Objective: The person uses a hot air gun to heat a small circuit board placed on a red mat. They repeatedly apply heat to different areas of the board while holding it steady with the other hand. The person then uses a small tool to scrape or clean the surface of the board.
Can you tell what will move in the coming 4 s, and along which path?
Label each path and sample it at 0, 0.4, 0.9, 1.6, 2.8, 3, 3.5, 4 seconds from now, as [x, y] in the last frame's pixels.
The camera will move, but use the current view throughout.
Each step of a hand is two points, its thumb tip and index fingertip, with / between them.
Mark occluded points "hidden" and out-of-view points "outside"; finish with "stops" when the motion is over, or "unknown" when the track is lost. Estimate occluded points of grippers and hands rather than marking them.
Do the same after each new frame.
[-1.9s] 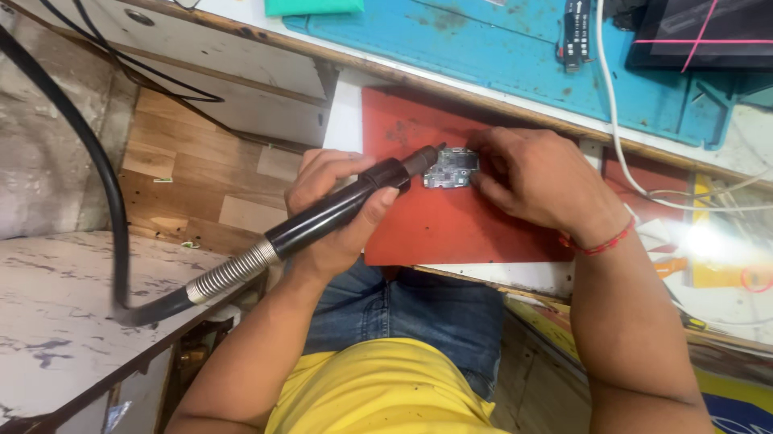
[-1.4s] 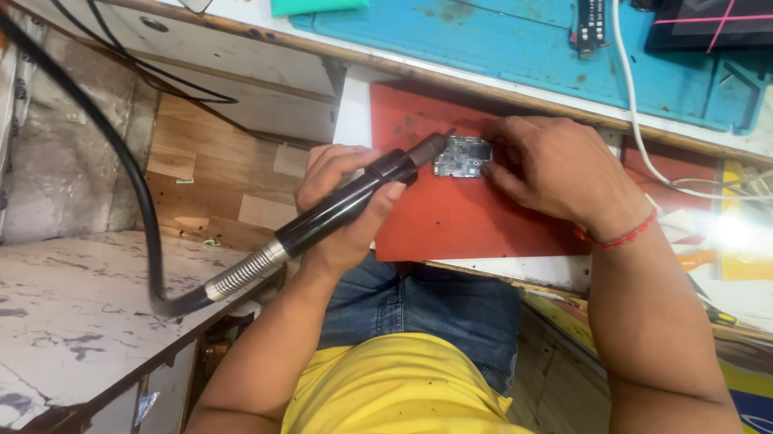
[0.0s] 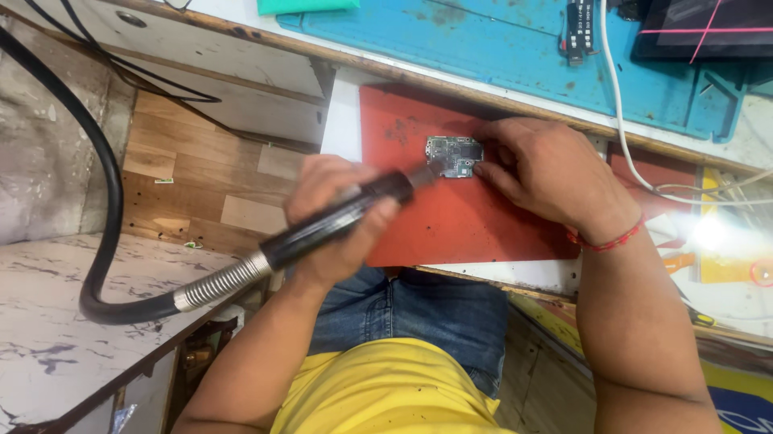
black hot air gun: [332, 223] [345, 220] [343, 219] [334, 210] [322, 214] [316, 204] [335, 216] [343, 223]
small circuit board: [454, 157] [447, 162] [444, 166] [448, 168] [454, 159] [458, 158] [463, 161] [471, 153]
left hand: [393, 201]/[372, 188] [408, 206]/[387, 179] [405, 205]/[387, 181] [397, 190]/[375, 164] [382, 196]/[362, 172] [381, 189]/[360, 169] [394, 198]/[375, 184] [409, 211]/[393, 202]
right hand: [485, 168]/[486, 134] [479, 171]/[472, 141] [482, 174]/[470, 146] [483, 174]/[473, 146] [490, 167]/[486, 140] [486, 174]/[479, 133] [484, 180]/[477, 134] [490, 176]/[482, 128]

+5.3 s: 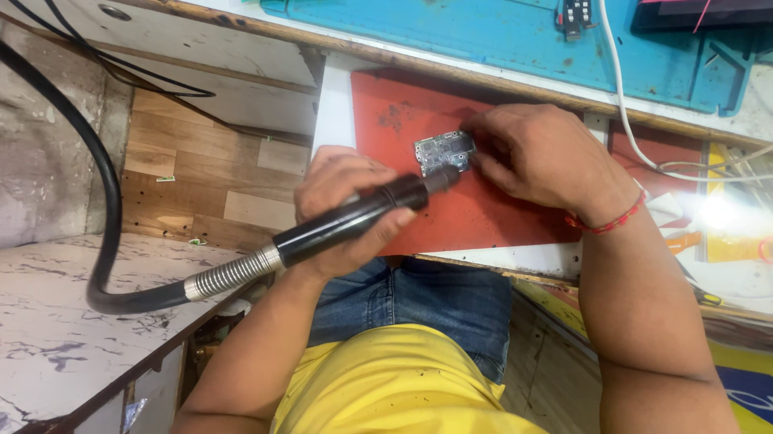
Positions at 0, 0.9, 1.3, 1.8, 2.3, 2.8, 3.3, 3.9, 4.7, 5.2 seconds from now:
black hot air gun: [347, 223] [346, 218] [320, 203] [322, 205] [323, 208] [327, 213] [336, 213] [325, 218] [324, 200] [324, 202]
small circuit board: [444, 152] [440, 155] [446, 154] [453, 149] [450, 146] [453, 144] [446, 154] [461, 148] [461, 150] [452, 145]
left hand: [413, 213]/[389, 176] [414, 212]/[390, 177] [383, 180]/[362, 159] [382, 182]/[362, 160] [384, 187]/[365, 169] [392, 198]/[374, 177] [405, 204]/[382, 172] [387, 195]/[368, 171] [391, 187]/[371, 164] [399, 198]/[377, 165]
right hand: [481, 157]/[470, 125] [479, 162]/[471, 133] [482, 159]/[479, 132] [484, 161]/[479, 123] [476, 164]/[476, 123] [473, 167]/[466, 123] [476, 172]/[465, 123] [493, 160]/[488, 128] stops

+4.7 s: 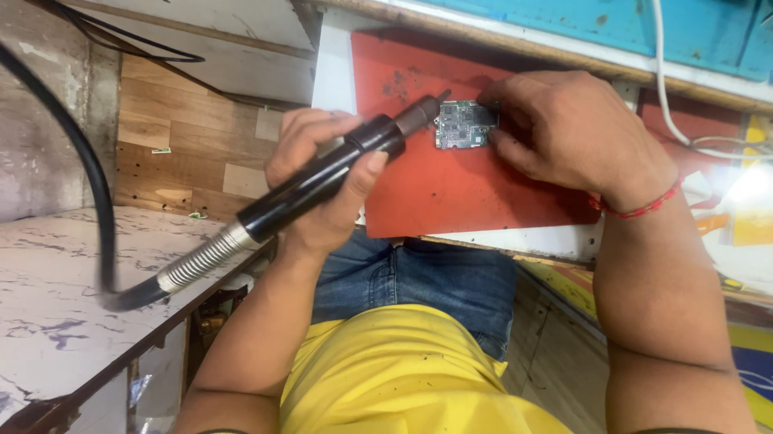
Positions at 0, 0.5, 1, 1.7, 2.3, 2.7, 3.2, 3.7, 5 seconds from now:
black hot air gun: [316, 181] [317, 183] [330, 185] [342, 199] [325, 196] [316, 185] [312, 172] [331, 194] [335, 193]
left hand: [389, 165]/[368, 140] [399, 177]/[374, 142] [411, 183]/[386, 144] [412, 188]/[389, 151] [390, 166]/[363, 140] [388, 171]/[369, 138] [384, 161]/[365, 133] [395, 190]/[377, 155] [404, 177]/[375, 142]
right hand: [494, 134]/[483, 99] [495, 132]/[489, 100] [499, 128]/[487, 95] [497, 126]/[486, 92] [492, 124]/[483, 89] [484, 148]/[480, 103] [497, 150]/[490, 105] [505, 147]/[487, 96] [490, 137]/[480, 102]

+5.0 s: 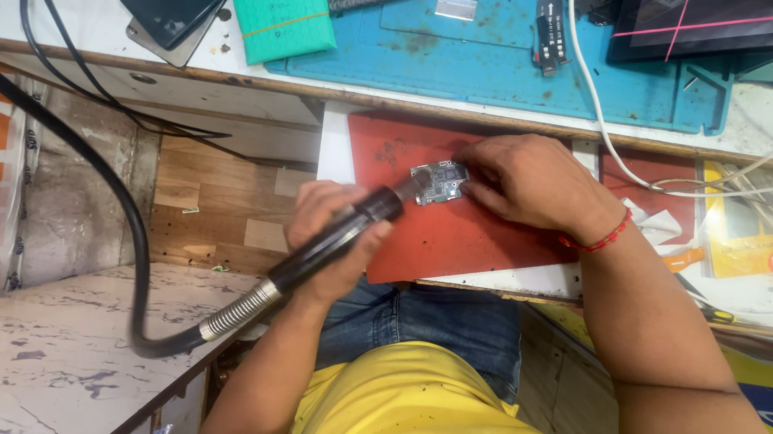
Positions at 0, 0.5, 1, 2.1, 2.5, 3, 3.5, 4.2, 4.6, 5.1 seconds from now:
black hot air gun: [332, 242] [325, 237] [325, 237] [330, 250] [333, 257] [339, 254] [340, 259] [339, 267] [300, 179] outside
left hand: [391, 227]/[366, 198] [386, 224]/[361, 194] [390, 229]/[367, 204] [387, 232]/[363, 205] [392, 235]/[370, 207] [393, 232]/[369, 203] [394, 237]/[375, 213] [405, 253]/[373, 210] [234, 206]/[242, 186] outside
right hand: [470, 187]/[459, 158] [467, 188]/[458, 159] [468, 186]/[462, 162] [474, 186]/[469, 162] [471, 188]/[460, 160] [469, 193]/[460, 166] [453, 191]/[445, 165] [415, 245]/[397, 171] [435, 197]/[451, 140] [437, 209]/[445, 149]

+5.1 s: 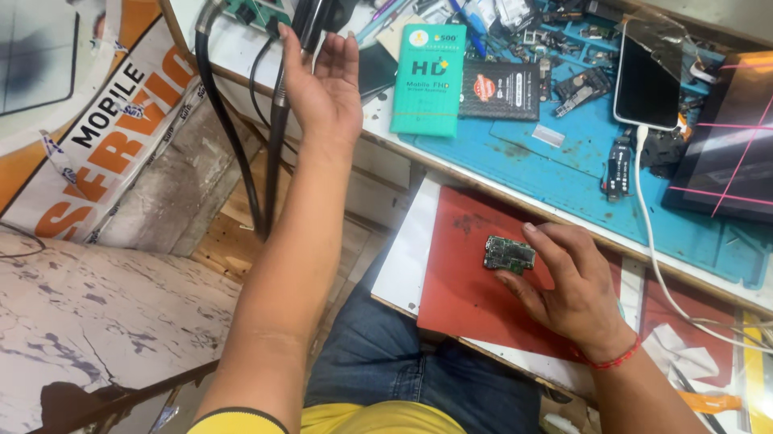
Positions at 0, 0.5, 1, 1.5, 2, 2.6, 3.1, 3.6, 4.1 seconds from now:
black hot air gun: [302, 30] [333, 76] hidden hidden hidden hidden hidden hidden hidden
small circuit board: [508, 254] [508, 254] [503, 276] [500, 277] [501, 279] [498, 278] [500, 274] [500, 279] [507, 276]
purple toothbrush: hidden hidden [572, 304] [511, 294] [515, 303] [500, 295] [524, 280] [499, 303] [511, 296]
left hand: [281, 28]/[319, 27] [478, 242]/[467, 209] [488, 298]/[486, 261] [484, 300]/[483, 267] [484, 302]/[480, 270] [480, 300]/[479, 267] [482, 299]/[477, 266] [485, 298]/[481, 264] [485, 297]/[482, 262]
right hand: [502, 275]/[527, 228] [598, 265]/[614, 280] [581, 321]/[584, 312] [540, 347]/[523, 298] [537, 342]/[518, 296] [525, 344]/[516, 305] [533, 339]/[521, 295] [533, 341]/[514, 293] [536, 350]/[517, 296]

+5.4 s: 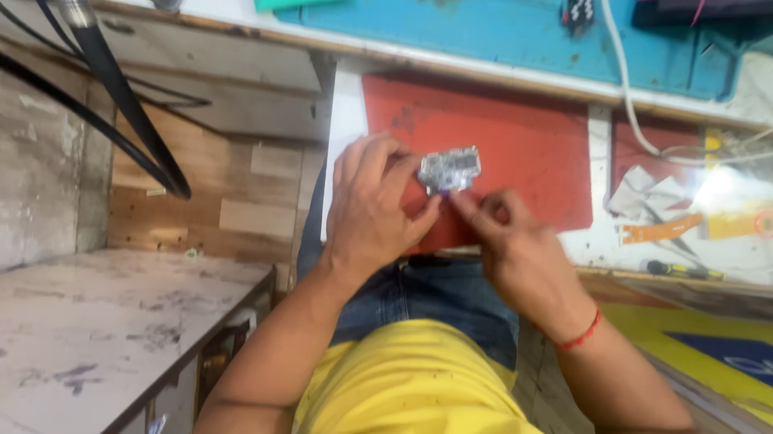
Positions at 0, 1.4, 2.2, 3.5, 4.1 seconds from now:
purple toothbrush: [452, 193] [472, 166] [452, 197] [457, 190] [484, 158]
right hand: [503, 229]/[468, 187] [503, 227]/[474, 182] [503, 235]/[470, 191] [501, 221]/[468, 178] [511, 220]/[484, 176]

